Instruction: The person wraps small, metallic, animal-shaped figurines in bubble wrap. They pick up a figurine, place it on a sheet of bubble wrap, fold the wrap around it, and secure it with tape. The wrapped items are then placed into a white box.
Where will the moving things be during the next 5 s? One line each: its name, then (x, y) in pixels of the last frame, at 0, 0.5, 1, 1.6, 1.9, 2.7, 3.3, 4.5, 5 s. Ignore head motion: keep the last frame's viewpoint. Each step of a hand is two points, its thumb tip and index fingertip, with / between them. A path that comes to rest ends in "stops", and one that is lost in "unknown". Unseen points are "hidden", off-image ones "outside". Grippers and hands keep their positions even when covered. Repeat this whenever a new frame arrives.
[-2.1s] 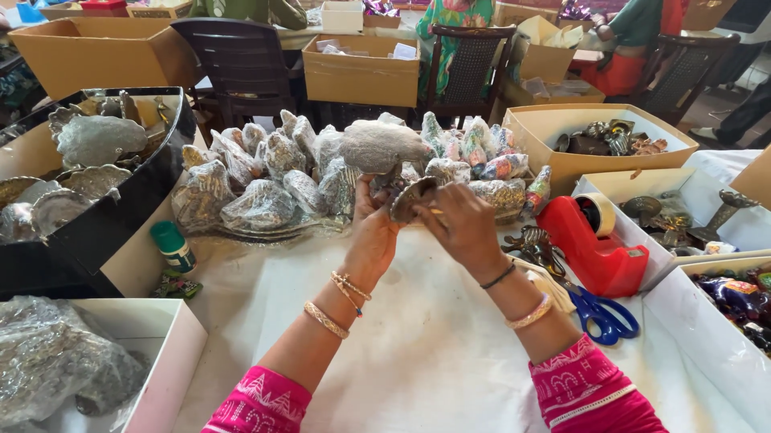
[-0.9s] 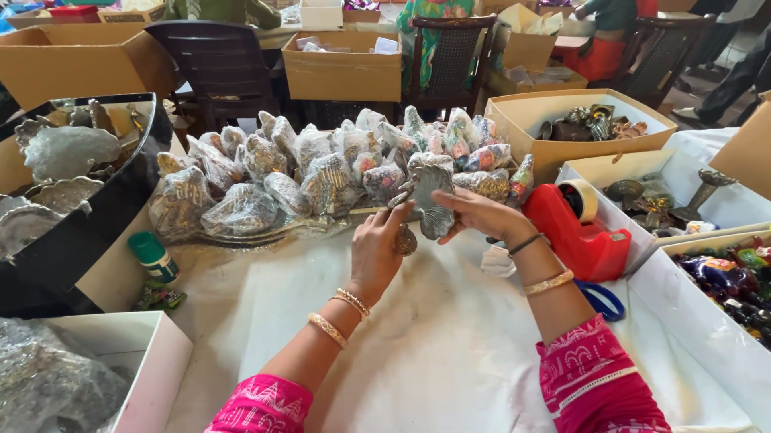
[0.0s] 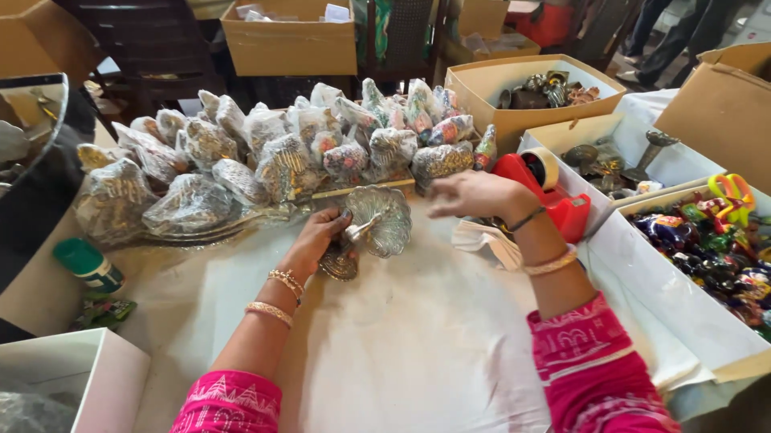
metal peacock figurine: (375, 225) (377, 226) (362, 234) (388, 235) (385, 224) (371, 204) (377, 220) (354, 185) (356, 184)
small white cloth: (488, 242) (422, 222) (328, 217) (338, 213) (345, 200) (358, 226) (359, 202) (327, 237) (370, 250)
left hand: (350, 214)/(349, 225) (355, 214)/(357, 226) (351, 218)/(357, 219) (361, 213)/(368, 211) (359, 212)/(367, 203) (355, 218)/(364, 211) (346, 208)/(356, 201) (324, 196)/(329, 197) (325, 190)/(331, 190)
right hand: (428, 213)/(429, 194) (454, 202)/(454, 192) (381, 256)/(370, 226) (395, 224)/(366, 201) (411, 206)/(399, 200) (355, 240)/(359, 234) (413, 189)/(412, 185) (354, 243)/(338, 227) (362, 224)/(358, 221)

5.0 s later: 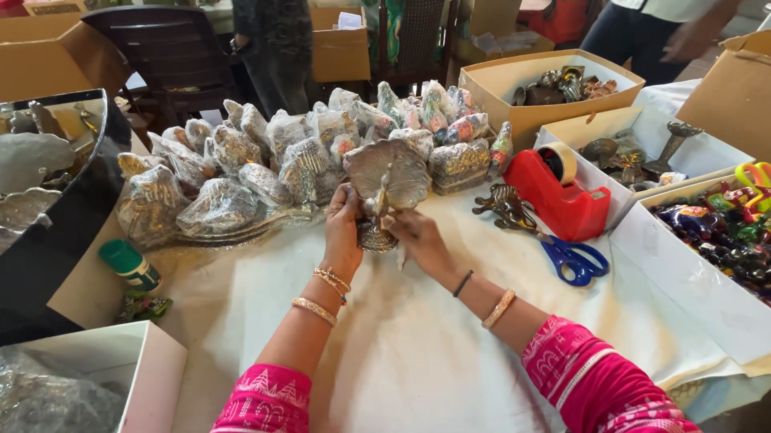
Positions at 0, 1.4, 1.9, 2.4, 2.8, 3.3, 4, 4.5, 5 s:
metal peacock figurine: (384, 183) (352, 197) stops
small white cloth: (401, 247) (516, 231) stops
bubble wrap sheet: hidden hidden outside outside outside outside outside outside (504, 325)
left hand: (355, 189)/(360, 190) (332, 189)/(338, 183) unknown
right hand: (390, 222)/(386, 219) (527, 187)/(530, 182) outside outside outside outside outside outside (503, 234)/(499, 161)

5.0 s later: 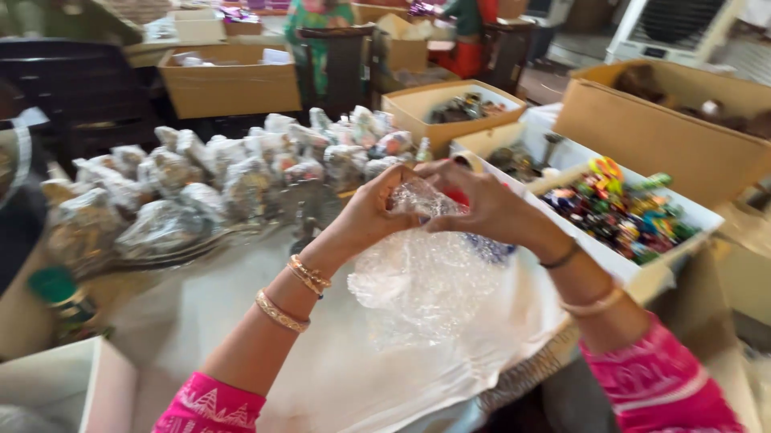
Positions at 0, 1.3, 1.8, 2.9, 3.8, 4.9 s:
bubble wrap sheet: (422, 271) (394, 238) (391, 233) (384, 245) (379, 236) (392, 251)
left hand: (423, 221)/(423, 184) (341, 208)/(334, 198) (331, 189)/(322, 170) (344, 199)/(345, 188) (340, 200)/(342, 184) (352, 202)/(358, 190)
right hand: (432, 225)/(426, 174) (393, 172)/(395, 172) (404, 167)/(406, 168) (403, 160)/(407, 170) (396, 175)/(399, 155) (369, 204)/(367, 200)

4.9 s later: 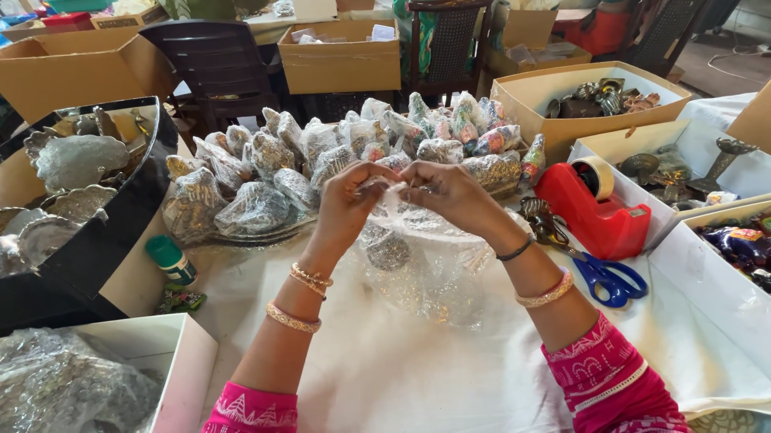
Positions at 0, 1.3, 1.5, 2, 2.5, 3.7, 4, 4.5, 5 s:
bubble wrap sheet: (424, 255) (406, 230) (409, 228) (422, 236) (424, 242) (417, 267) (420, 274) (419, 284) (411, 291)
left hand: (384, 189)/(391, 176) (370, 175)/(369, 176) (357, 176)/(359, 176) (357, 166)/(362, 168) (411, 199)/(393, 159) (356, 180)/(363, 164) (360, 185)/(375, 171) (364, 199)/(383, 185) (418, 202)/(400, 184)
right hand: (404, 194)/(402, 187) (435, 153)/(420, 144) (437, 154)/(435, 166) (445, 163)/(447, 169) (427, 165)/(426, 163) (395, 227)/(413, 227) (394, 237)/(420, 225) (428, 199)/(438, 200) (418, 192)/(420, 180)

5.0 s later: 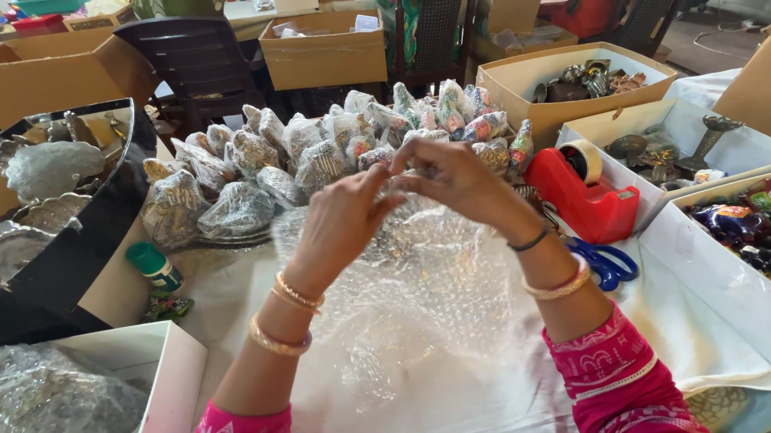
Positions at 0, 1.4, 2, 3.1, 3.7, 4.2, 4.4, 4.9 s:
metal peacock figurine: (371, 227) (371, 227) (371, 227) (371, 227) (381, 195) (416, 183) (445, 160) (433, 142)
bubble wrap sheet: (398, 283) (363, 265) (369, 255) (450, 259) (333, 294) (375, 324) (408, 292) (408, 294)
left hand: (399, 194)/(381, 176) (298, 147)/(300, 161) (268, 146)/(271, 175) (366, 189)/(359, 138) (327, 236)/(333, 217) (355, 245)/(361, 243) (361, 220)/(352, 206) (357, 240)/(377, 232)
right hand: (400, 183)/(402, 172) (402, 207)/(388, 184) (424, 168)/(439, 175) (440, 163)/(432, 141) (404, 213)/(402, 174) (433, 170)/(438, 161) (469, 142)/(469, 132) (477, 109)/(481, 99)

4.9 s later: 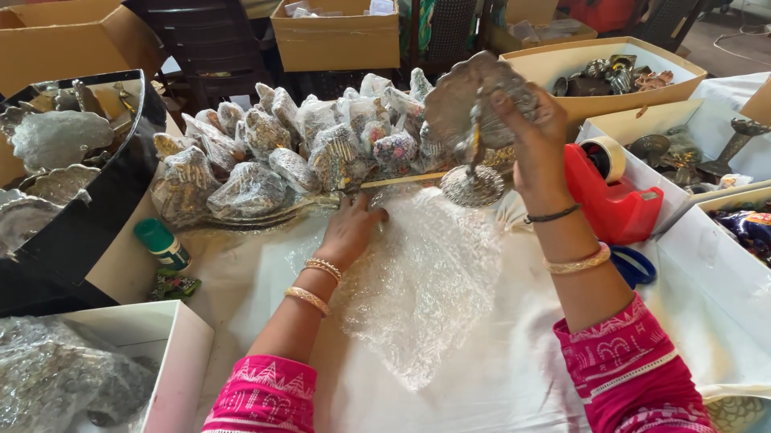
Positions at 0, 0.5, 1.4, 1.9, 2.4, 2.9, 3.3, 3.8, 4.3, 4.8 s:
metal peacock figurine: (475, 120) (461, 132) (367, 232) (389, 252) (392, 249) (397, 256) stops
bubble wrap sheet: (412, 283) (418, 291) (408, 300) (414, 302) stops
left hand: (364, 226)/(384, 218) (420, 251)/(429, 224) (342, 184)/(374, 197) (354, 197)/(367, 201) (321, 248)/(305, 246) (387, 233)/(381, 227) (383, 248)/(382, 242) (375, 238)/(369, 241) (381, 243)/(364, 239) (383, 240)/(369, 240)
right hand: (499, 97)/(503, 87) (482, 105)/(488, 91) (379, 246)/(374, 235) (385, 254)/(369, 222) (389, 253)/(368, 221) (391, 248)/(376, 200) (395, 244)/(383, 218) (390, 242)/(389, 228) (380, 231)/(391, 205) (395, 204)/(393, 200)

